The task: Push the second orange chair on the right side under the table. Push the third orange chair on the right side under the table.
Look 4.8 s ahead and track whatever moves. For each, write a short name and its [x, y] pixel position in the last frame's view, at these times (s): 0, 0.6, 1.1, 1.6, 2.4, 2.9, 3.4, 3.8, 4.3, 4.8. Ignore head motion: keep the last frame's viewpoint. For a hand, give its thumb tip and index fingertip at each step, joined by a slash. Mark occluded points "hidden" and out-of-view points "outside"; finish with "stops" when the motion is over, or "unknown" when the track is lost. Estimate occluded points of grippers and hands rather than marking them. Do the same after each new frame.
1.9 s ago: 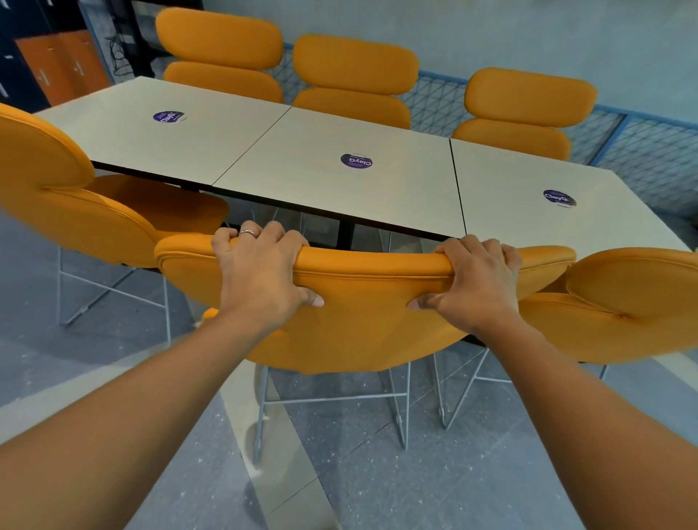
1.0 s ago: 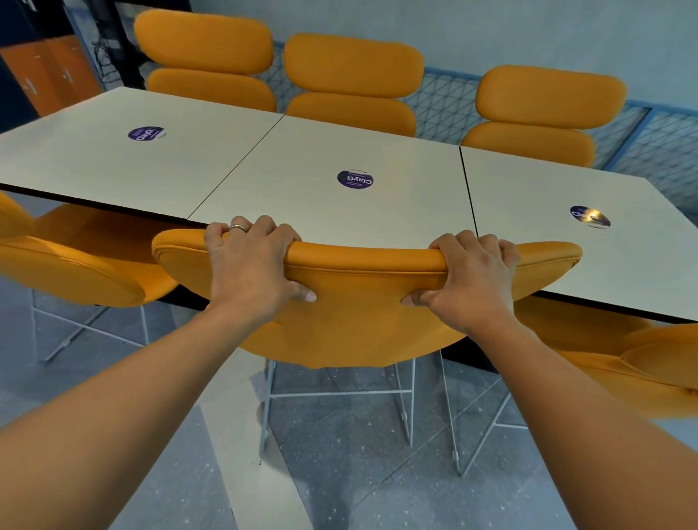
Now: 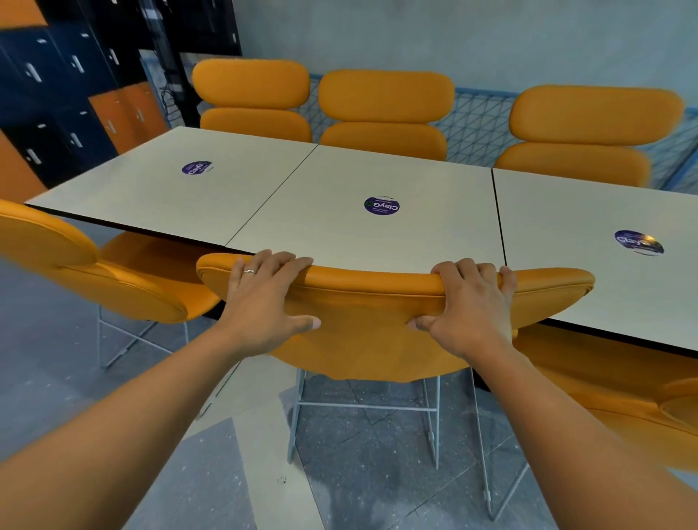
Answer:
orange padded chair: [98, 271] [98, 271] [98, 271] [98, 271] [98, 271] [101, 264] [110, 271] [123, 268] [130, 273] [129, 274]
left hand: [321, 312]/[310, 252] [171, 369]/[179, 330] outside outside outside outside outside outside outside outside
right hand: [406, 316]/[434, 272] [291, 333]/[311, 299] [55, 399]/[93, 370] outside/[28, 249] outside/[3, 192] outside outside outside/[14, 201] outside/[36, 200] outside/[41, 198]

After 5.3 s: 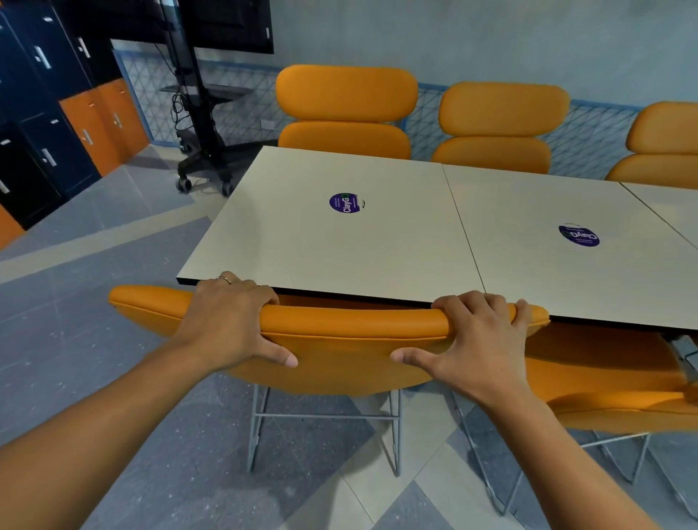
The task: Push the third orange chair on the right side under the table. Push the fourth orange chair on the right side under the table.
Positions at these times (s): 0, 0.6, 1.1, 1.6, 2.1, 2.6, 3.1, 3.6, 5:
orange padded chair: [333, 350] [340, 356] [323, 355] [323, 364] [324, 361] [327, 367] [327, 365] [329, 364] [318, 362]
left hand: [303, 360]/[282, 304] [307, 367]/[270, 331] [273, 362]/[241, 320] [276, 390]/[231, 345] [275, 388]/[234, 335] [284, 400]/[235, 357] [274, 403]/[230, 352] [274, 409]/[244, 348] outside
right hand: [398, 346]/[437, 311] [404, 352]/[440, 318] [366, 352]/[419, 325] [380, 372]/[426, 339] [374, 377]/[427, 339] [388, 386]/[433, 346] [377, 396]/[432, 353] [384, 401]/[427, 348] [46, 283]/[76, 277]

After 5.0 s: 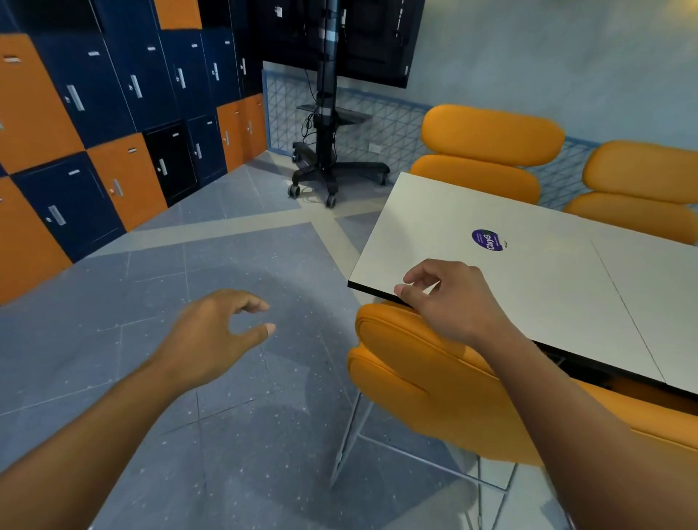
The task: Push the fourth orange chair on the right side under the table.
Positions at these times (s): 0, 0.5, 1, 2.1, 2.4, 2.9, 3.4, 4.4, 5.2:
left hand: [273, 329]/[268, 309] [283, 224]/[281, 212] [299, 170]/[299, 162] [319, 134]/[322, 132] [345, 121]/[348, 119] [366, 110]/[369, 109] [388, 97]/[392, 97] [455, 106]/[460, 108] [480, 104]/[486, 106]
right hand: [396, 280]/[402, 278] [349, 208]/[356, 207] [339, 173]/[345, 174] [343, 146]/[350, 144] [362, 131]/[370, 131] [384, 117]/[391, 116] [400, 108]/[408, 107] [453, 115]/[463, 117] [483, 95]/[491, 95]

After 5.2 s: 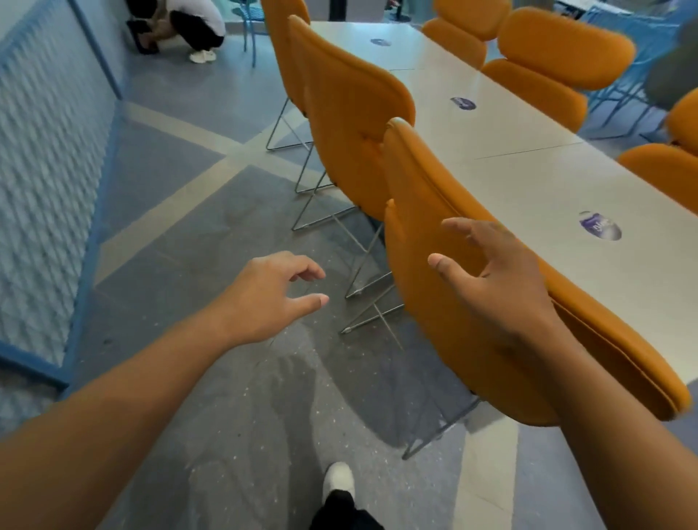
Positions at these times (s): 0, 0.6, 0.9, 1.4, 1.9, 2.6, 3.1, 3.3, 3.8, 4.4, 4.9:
orange padded chair: [480, 306] [469, 292] [465, 286] [469, 294] [467, 296] [459, 288] [445, 281] [454, 283] [460, 283] [463, 285] [459, 291]
left hand: [328, 298]/[326, 276] [449, 212]/[459, 157] [451, 220]/[474, 171] [444, 226]/[466, 188] [446, 234]/[457, 194] [436, 217]/[445, 184] [418, 204]/[433, 175] [431, 197]/[444, 171] [439, 200]/[452, 174] [442, 208]/[451, 177] [444, 219]/[449, 185]
right hand: [434, 251]/[444, 216] [478, 246]/[502, 221] [475, 237]/[505, 223] [477, 264]/[532, 251] [540, 321]/[600, 324] [523, 299]/[580, 315] [491, 277]/[548, 302] [505, 280]/[563, 297] [516, 287]/[575, 296] [524, 286]/[578, 299] [539, 327]/[584, 324]

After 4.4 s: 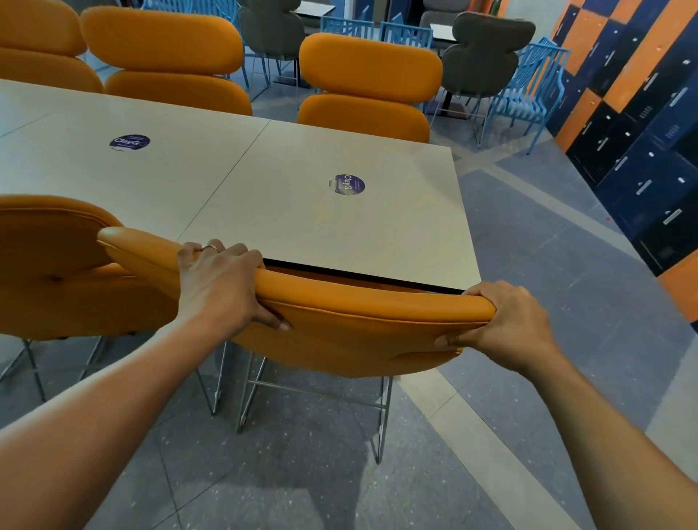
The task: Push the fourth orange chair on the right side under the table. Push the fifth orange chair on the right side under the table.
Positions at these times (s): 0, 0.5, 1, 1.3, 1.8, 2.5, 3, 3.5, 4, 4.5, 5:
orange padded chair: [60, 271] [60, 271] [60, 271] [60, 271] [60, 271] [60, 271] [60, 271] [60, 271] outside outside outside
left hand: [297, 324]/[262, 278] [309, 332]/[272, 290] [287, 331]/[254, 284] [286, 330]/[254, 281] [289, 336]/[263, 266] [107, 392]/[83, 325] outside outside outside outside outside
right hand: [440, 336]/[456, 297] [456, 340]/[472, 308] [430, 349]/[457, 313] [431, 349]/[457, 310] [436, 349]/[460, 307] [294, 354]/[308, 317] [12, 410]/[36, 368] outside outside outside outside

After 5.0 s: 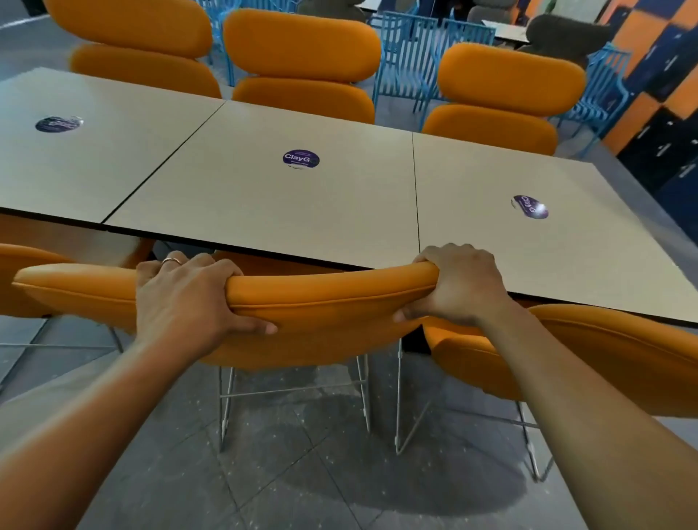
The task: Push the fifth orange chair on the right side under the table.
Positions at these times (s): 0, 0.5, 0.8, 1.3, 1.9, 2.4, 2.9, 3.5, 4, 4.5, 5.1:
orange padded chair: [294, 319] [300, 316] [291, 318] [249, 334] [221, 346] [218, 342] [182, 326] [154, 325] [160, 328] [165, 328] [166, 334]
left hand: [282, 323]/[244, 282] [283, 320]/[241, 283] [277, 321]/[235, 280] [217, 346]/[193, 293] [143, 357]/[116, 309] [155, 356]/[119, 316] [96, 325]/[72, 281] [63, 318]/[56, 265] [70, 319]/[44, 278] [70, 320]/[50, 275] [72, 323]/[58, 253]
right hand: [390, 314]/[410, 270] [395, 306]/[410, 269] [390, 307]/[408, 271] [347, 337]/[380, 296] [317, 357]/[362, 304] [330, 343]/[366, 296] [268, 332]/[320, 285] [224, 335]/[293, 295] [240, 337]/[299, 296] [234, 341]/[300, 298] [240, 344]/[301, 294]

